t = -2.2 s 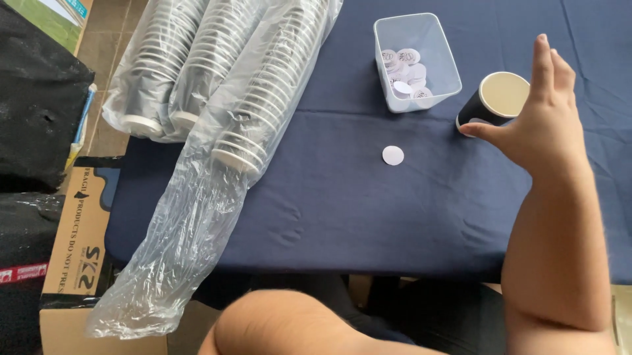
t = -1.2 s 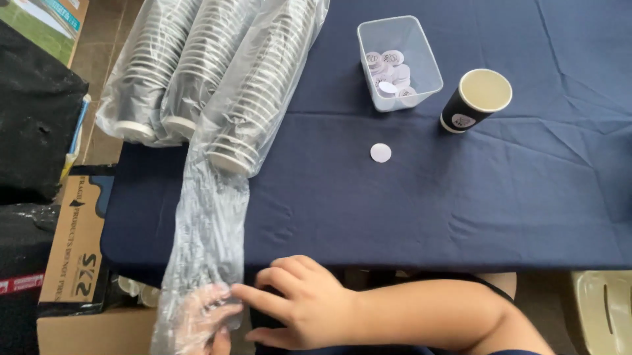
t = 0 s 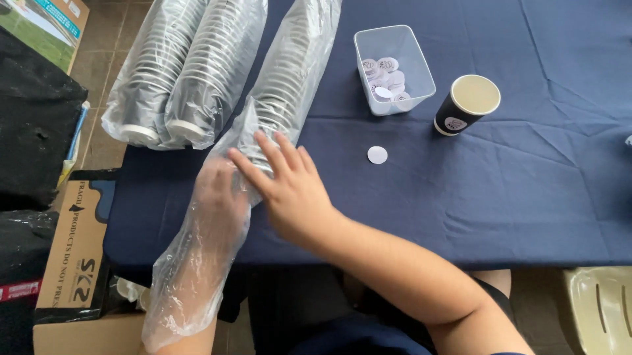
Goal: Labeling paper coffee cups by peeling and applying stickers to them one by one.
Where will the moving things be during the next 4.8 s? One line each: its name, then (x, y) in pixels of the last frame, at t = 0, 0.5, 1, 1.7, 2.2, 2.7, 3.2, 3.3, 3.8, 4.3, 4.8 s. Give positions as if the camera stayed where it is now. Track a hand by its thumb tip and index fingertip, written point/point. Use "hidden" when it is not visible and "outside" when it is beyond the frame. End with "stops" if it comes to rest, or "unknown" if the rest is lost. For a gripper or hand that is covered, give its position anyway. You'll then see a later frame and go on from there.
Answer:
plastic sleeve of stacked cups: (257, 148) (242, 158) (235, 158) (232, 153) (228, 157) (229, 167) (225, 152) stops
black paper cup: (235, 179) (223, 205) (214, 225) (194, 275) (96, 342) (126, 348) (263, 239) (298, 203) (356, 136) stops
left hand: (242, 184)/(235, 160) (218, 212)/(209, 199) (210, 228)/(198, 210) (219, 261)/(180, 239) (182, 325)/(133, 287) outside (312, 269)/(220, 195) (332, 228)/(263, 151) (370, 151)/(341, 84) (366, 162)/(343, 94) (366, 157)/(344, 94)
right hand: (271, 197)/(229, 159) (258, 216)/(219, 162) (235, 185)/(207, 188) (229, 190)/(207, 181) (241, 200)/(207, 182) (244, 218)/(203, 195) (280, 203)/(264, 168) (319, 177)/(307, 146) (385, 84)/(382, 79) (378, 97)/(387, 94) (402, 70)/(397, 71)

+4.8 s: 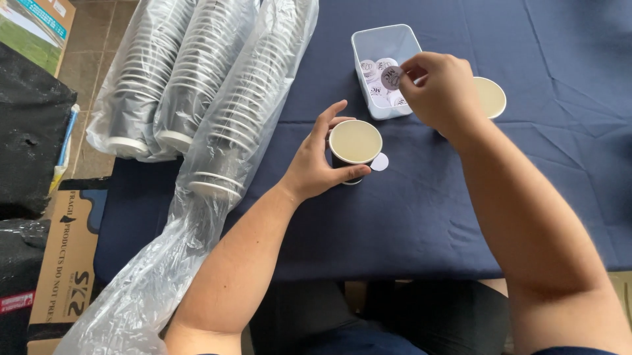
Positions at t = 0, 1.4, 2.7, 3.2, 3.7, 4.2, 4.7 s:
black paper cup: (354, 152) (347, 131) stops
round logo sticker: (392, 78) (363, 166) (351, 160) stops
left hand: (368, 172)/(344, 104) (353, 170)/(354, 168) (355, 171)/(355, 168) stops
right hand: (403, 76)/(398, 77) (361, 166)/(360, 147) (358, 172)/(355, 166) stops

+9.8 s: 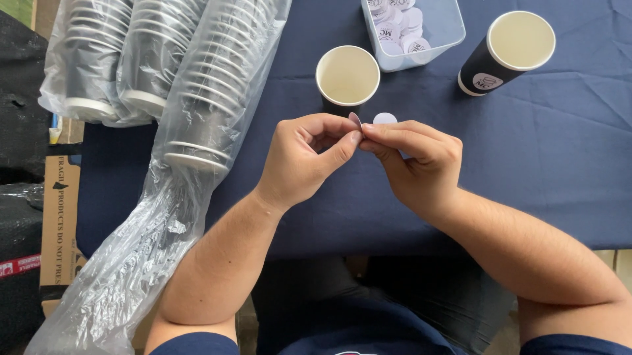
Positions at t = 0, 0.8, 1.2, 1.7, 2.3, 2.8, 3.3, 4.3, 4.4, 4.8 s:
right hand: (361, 137)/(360, 129) (361, 138)/(361, 131) (359, 140)/(360, 132) (358, 143)/(359, 135) (359, 142)/(359, 135) (360, 142)/(362, 134) (362, 140)/(364, 134) (374, 137)/(372, 128) stops

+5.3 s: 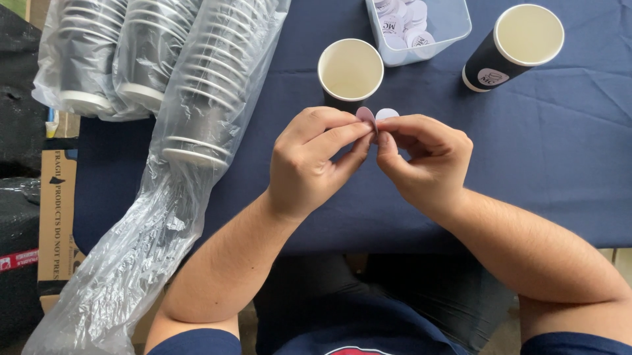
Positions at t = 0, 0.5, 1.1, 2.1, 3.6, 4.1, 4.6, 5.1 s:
black paper cup: (351, 78) (351, 78) (351, 78) (351, 78) (351, 78) (364, 90) (345, 98) (348, 101)
round logo sticker: (366, 119) (364, 118) (365, 116) (373, 114) (406, 89) (423, 71) (402, 87) (355, 124)
left hand: (369, 128)/(369, 128) (367, 127)/(368, 125) (366, 128)/(369, 123) (372, 131)/(371, 128) (342, 144)/(336, 130) (359, 121)/(336, 47) (370, 119)/(332, 60) (324, 91)/(334, 60)
right hand: (379, 133)/(379, 126) (379, 130)/(373, 126) (379, 131)/(372, 125) (380, 126)/(380, 123) (427, 91)/(426, 92) (437, 83)/(433, 88) (401, 106)/(406, 100) (363, 133)/(394, 138)

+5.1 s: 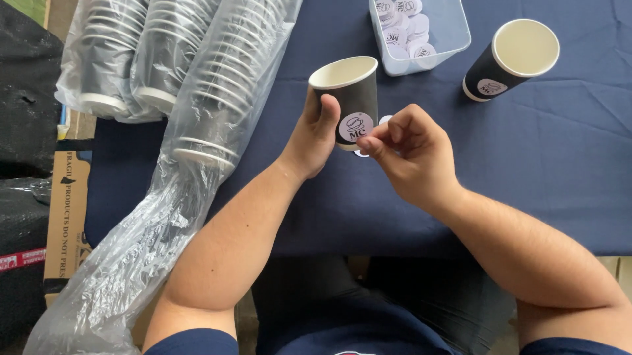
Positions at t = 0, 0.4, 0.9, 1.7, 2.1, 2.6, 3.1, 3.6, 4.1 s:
black paper cup: (348, 104) (347, 103) (349, 103) (349, 101) (353, 103) (358, 115) (342, 99) (337, 97) (368, 110)
round logo sticker: (355, 128) (358, 124) (358, 124) (360, 125) (364, 130) (359, 143) (343, 121) (336, 120) (355, 140)
white round sticker backing: (386, 120) (386, 120) (386, 120) (386, 120) (386, 120) (386, 120) (386, 120) (385, 134) (404, 127)
white round sticker backing: (361, 152) (361, 152) (361, 152) (361, 152) (361, 152) (361, 152) (361, 152) (386, 140) (425, 133)
left hand: (326, 96)/(337, 68) (317, 79)/(353, 69) (316, 86)/(350, 69) (323, 94)/(337, 64) (332, 104)/(339, 65) (335, 117)/(348, 73) (308, 89)/(339, 56) (301, 89)/(336, 58) (329, 100)/(360, 73)
right hand: (363, 138)/(393, 142) (364, 134)/(395, 143) (364, 134)/(396, 148) (362, 136)/(393, 152) (366, 140)/(396, 152) (365, 133)/(392, 144) (374, 133)/(383, 114) (385, 141)/(383, 130) (376, 144)/(411, 58)

